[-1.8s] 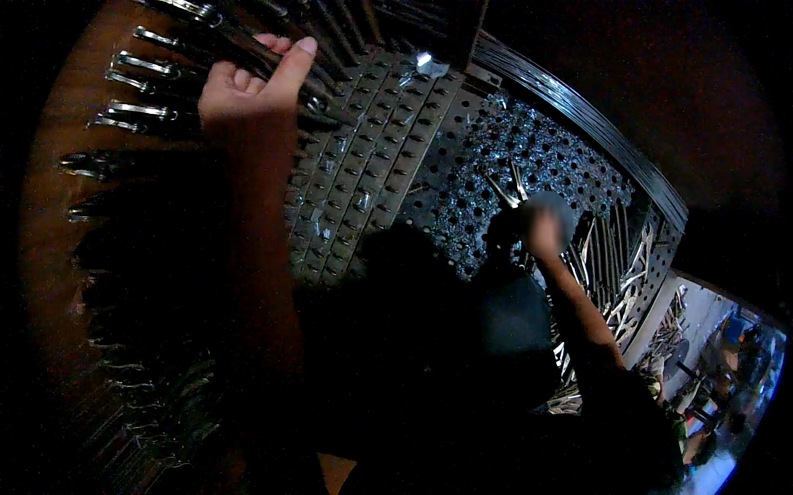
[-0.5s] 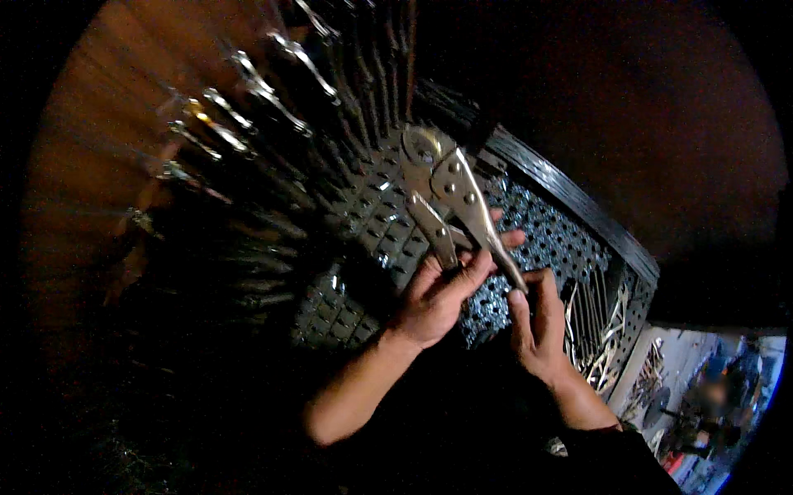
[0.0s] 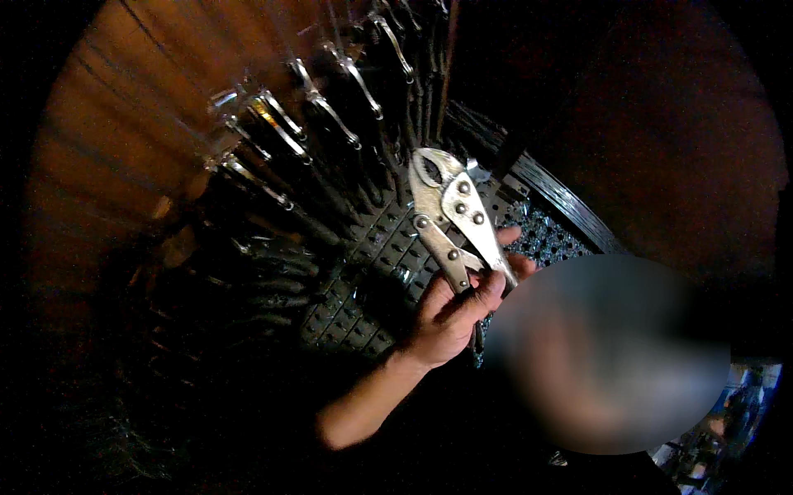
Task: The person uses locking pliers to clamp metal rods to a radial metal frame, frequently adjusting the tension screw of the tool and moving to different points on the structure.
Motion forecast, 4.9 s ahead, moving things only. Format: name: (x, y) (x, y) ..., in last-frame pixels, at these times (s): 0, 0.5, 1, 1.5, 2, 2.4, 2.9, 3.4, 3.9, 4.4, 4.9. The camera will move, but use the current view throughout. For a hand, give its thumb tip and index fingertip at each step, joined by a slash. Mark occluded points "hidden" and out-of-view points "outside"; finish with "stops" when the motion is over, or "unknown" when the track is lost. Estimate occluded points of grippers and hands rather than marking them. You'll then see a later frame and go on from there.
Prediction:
silver locking pliers: (455, 220) (452, 224) (441, 296) (418, 293) (383, 322) (370, 336) (352, 307) (386, 268) (384, 267) (455, 271) (453, 290)
silver locking pliers: hidden hidden hidden hidden hidden hidden hidden hidden hidden (580, 337) (513, 245)
dark coil spring with hook: hidden hidden hidden hidden hidden hidden hidden hidden hidden (613, 351) (565, 260)
left hand: (499, 280)/(507, 234) (511, 268)/(521, 253) (490, 331)/(490, 330) (448, 358)/(453, 351) (374, 336)/(382, 318) (372, 321)/(379, 304) (381, 303)/(386, 287) (385, 289)/(392, 273) (388, 293)/(394, 275) (465, 314)/(463, 276) (461, 320)/(467, 308)
right hand: (530, 317)/(530, 325) (536, 318)/(519, 348) (481, 382)/(476, 364) (484, 378)/(482, 388) (465, 374)/(463, 374) (462, 378)/(462, 373) (502, 383)/(507, 353) (563, 437)/(576, 443) (574, 422)/(575, 432) (601, 384)/(582, 368) (544, 296)/(523, 277)

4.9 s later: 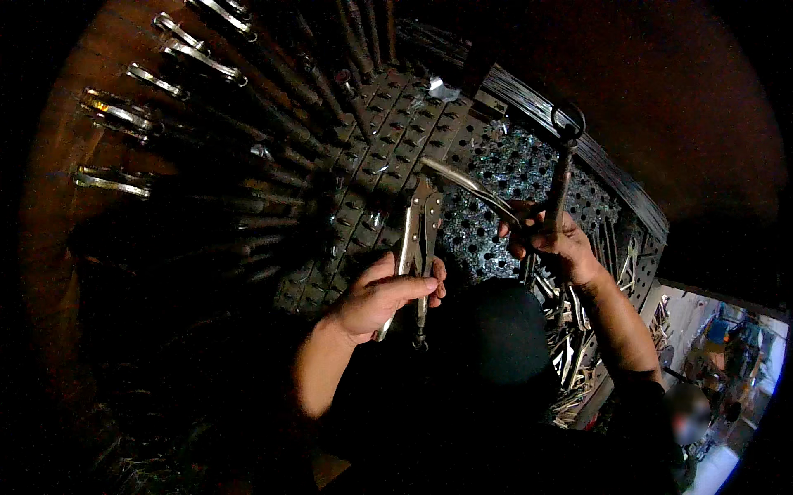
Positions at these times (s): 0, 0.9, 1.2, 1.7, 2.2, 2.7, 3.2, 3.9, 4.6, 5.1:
silver locking pliers: (420, 245) (411, 240) (403, 238) (397, 229) (417, 230) (429, 268) (447, 292) (432, 132) (460, 74) (509, 104)
silver locking pliers: (483, 198) (455, 190) (442, 197) (464, 251) (498, 249) stops
dark coil spring with hook: (559, 196) (506, 215) (482, 246) hidden hidden hidden hidden hidden hidden hidden
left hand: (433, 282)/(441, 265) (422, 291)/(419, 271) (415, 279)/(417, 261) (412, 280)/(428, 251) (424, 318)/(439, 220) (423, 345)/(458, 252) (438, 355)/(492, 276) (496, 155)/(459, 103) (547, 85)/(484, 25) (541, 61)/(524, 32)
right hand: (536, 242)/(508, 217) (538, 235)/(500, 194) (512, 234)/(481, 188) (489, 267)/(489, 231) (472, 210)/(463, 201) (436, 217)/(444, 212) (437, 261)/(460, 241) (477, 243)/(481, 160) (473, 176)/(450, 132) (507, 202)/(460, 189)

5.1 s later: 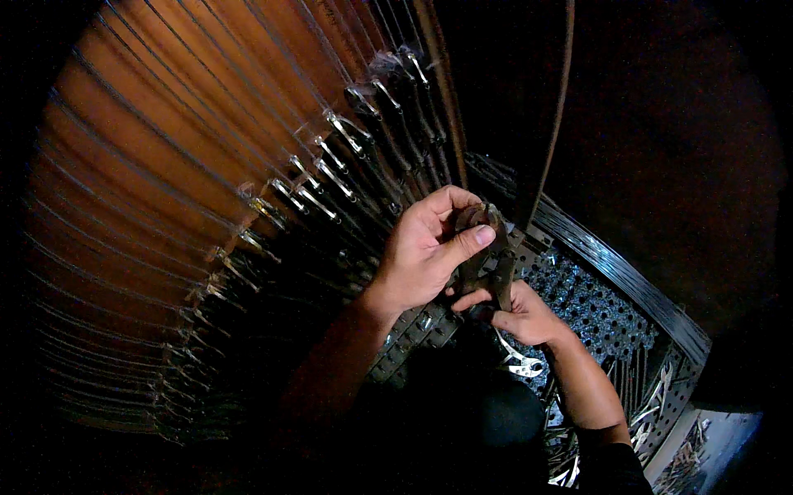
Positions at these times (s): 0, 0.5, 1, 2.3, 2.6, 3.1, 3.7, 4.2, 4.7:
silver locking pliers: (486, 257) (487, 233) (482, 222) (430, 214) (429, 188) (429, 179) (424, 177) (415, 174) (410, 175)
left hand: (489, 235)/(486, 213) (430, 175)/(403, 140) (382, 135)/(344, 114) (347, 108)/(339, 98) (386, 113)/(388, 106) (391, 121)/(395, 110) (389, 126)/(392, 116) (447, 191)/(401, 156) (442, 214)/(422, 199)
right hand: (492, 322)/(458, 309) (494, 298)/(466, 278) (489, 288)/(465, 269) (447, 278)/(427, 261) (448, 248)/(433, 225) (446, 245)/(427, 222) (443, 242)/(433, 227) (435, 239)/(435, 222) (428, 232)/(431, 202)

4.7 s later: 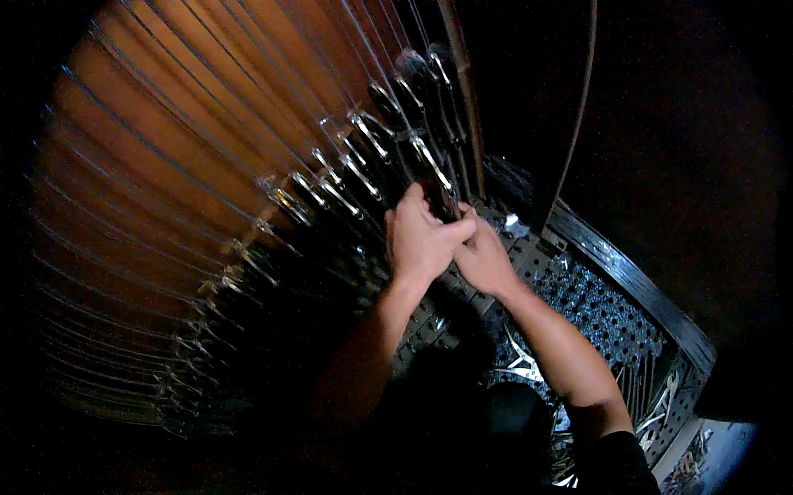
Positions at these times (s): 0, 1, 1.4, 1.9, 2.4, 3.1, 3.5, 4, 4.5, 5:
silver locking pliers: (432, 173) hidden hidden (430, 147) hidden hidden hidden hidden hidden hidden
dark coil spring with hook: hidden (510, 309) (498, 293) hidden hidden hidden hidden hidden hidden hidden
right hand: (449, 230)/(452, 201) (496, 311)/(495, 306) (478, 300)/(483, 287) (449, 253)/(453, 226) (472, 278)/(473, 263) outside outside outside outside (543, 457)/(544, 449)

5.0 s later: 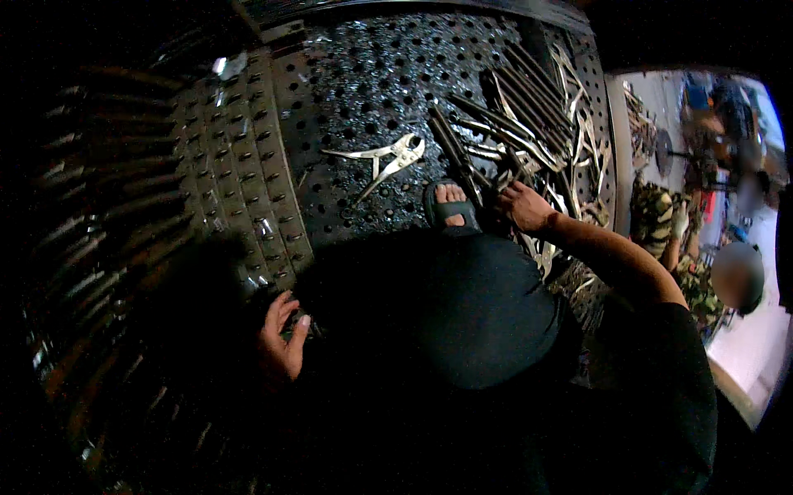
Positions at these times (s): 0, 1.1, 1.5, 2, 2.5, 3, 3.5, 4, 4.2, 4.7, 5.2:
silver locking pliers: (508, 186) (494, 180) outside outside outside outside outside outside outside outside outside
dark coil spring with hook: hidden (351, 246) hidden hidden hidden hidden (492, 457) (490, 448) (489, 444) hidden hidden
left hand: (301, 316)/(287, 293) (426, 393)/(254, 354) outside outside outside outside outside outside outside outside outside
right hand: (508, 217)/(499, 209) (630, 261)/(580, 188) outside (431, 465)/(426, 444) (465, 483)/(428, 467) outside/(434, 487) outside (435, 494)/(417, 481) (443, 491)/(416, 478) (433, 486)/(427, 488) (442, 482)/(447, 488)

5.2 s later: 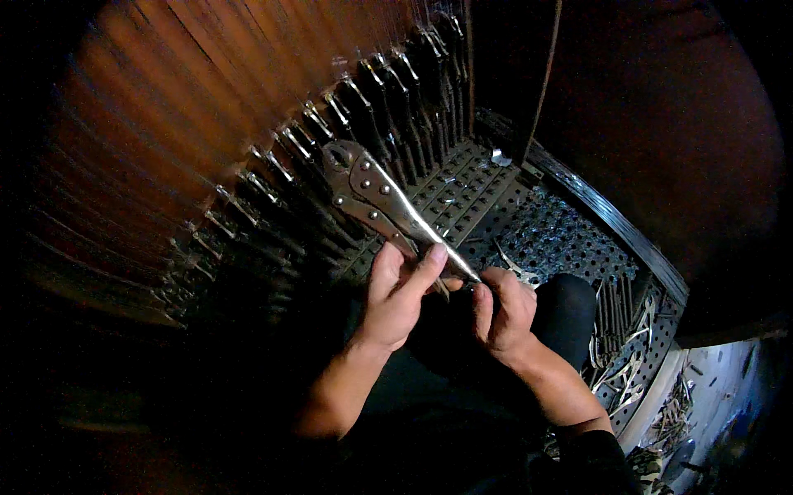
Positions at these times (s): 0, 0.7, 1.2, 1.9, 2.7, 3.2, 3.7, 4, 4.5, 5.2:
silver locking pliers: (379, 208) (414, 169) (404, 173) (387, 189) (379, 201) (384, 207) (389, 211) (416, 203) (413, 186) (484, 117)
left hand: (437, 244)/(439, 237) (439, 247)/(457, 192) (433, 211)/(462, 197) (421, 216)/(444, 218) (412, 229)/(437, 230) (425, 221)/(429, 260) (449, 265)/(450, 256) (447, 279)/(450, 263) (435, 215)/(464, 192) (520, 145)/(502, 136)
right hand: (471, 284)/(480, 276) (506, 244)/(489, 265) (485, 259)/(465, 282) (463, 284)/(462, 275) (444, 293)/(462, 287) (418, 325)/(444, 303) (458, 297)/(475, 298) (484, 283)/(501, 293) (458, 292)/(479, 242) (486, 190)/(488, 145)

